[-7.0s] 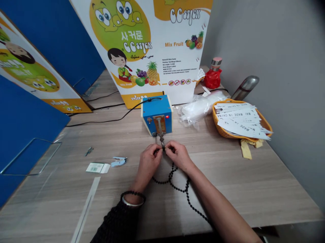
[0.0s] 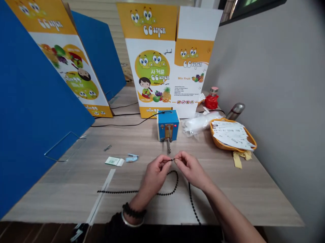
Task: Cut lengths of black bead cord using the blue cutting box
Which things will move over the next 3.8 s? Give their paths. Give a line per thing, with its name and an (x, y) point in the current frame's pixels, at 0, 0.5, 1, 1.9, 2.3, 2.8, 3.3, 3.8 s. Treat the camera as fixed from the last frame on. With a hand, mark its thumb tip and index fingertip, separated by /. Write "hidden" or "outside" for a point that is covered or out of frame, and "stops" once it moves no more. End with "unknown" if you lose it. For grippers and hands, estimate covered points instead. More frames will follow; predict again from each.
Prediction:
long black bead cord: (176, 186) (174, 186) (195, 203) hidden hidden (191, 221) stops
cut length of black bead cord: hidden hidden (165, 189) (187, 188) (187, 197) (169, 195) (182, 191) (183, 191)
left hand: (172, 162)/(173, 162) (168, 151)/(169, 150) (166, 149)/(167, 150) outside unknown
right hand: (176, 160)/(176, 163) (175, 150)/(175, 151) (177, 148)/(176, 149) (162, 194)/(165, 197) (131, 203)/(132, 204) (165, 169)/(164, 169) (175, 149)/(174, 150) (174, 148)/(174, 149)

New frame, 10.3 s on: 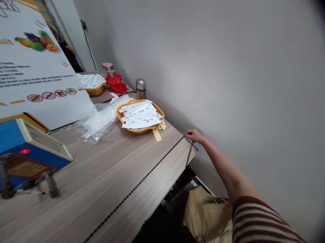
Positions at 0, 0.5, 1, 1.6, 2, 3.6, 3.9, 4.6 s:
long black bead cord: (140, 184) (141, 185) outside outside (90, 237) hidden hidden hidden
right hand: (185, 136)/(185, 137) (186, 137)/(185, 138) (87, 192)/(95, 190) (43, 216)/(46, 217) (46, 203)/(50, 204) outside outside outside

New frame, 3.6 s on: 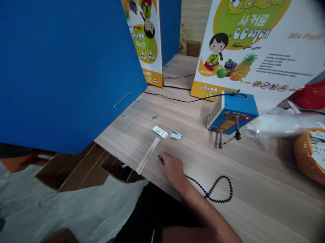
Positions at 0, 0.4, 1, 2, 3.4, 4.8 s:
long black bead cord: hidden hidden hidden (250, 213) (250, 213) (156, 198)
cut length of black bead cord: (223, 200) (222, 200) (231, 183) (223, 178) (224, 179) hidden
right hand: (160, 161)/(162, 160) (160, 158)/(160, 159) (186, 155)/(187, 156) (231, 144)/(229, 144) (230, 146)/(227, 146) outside

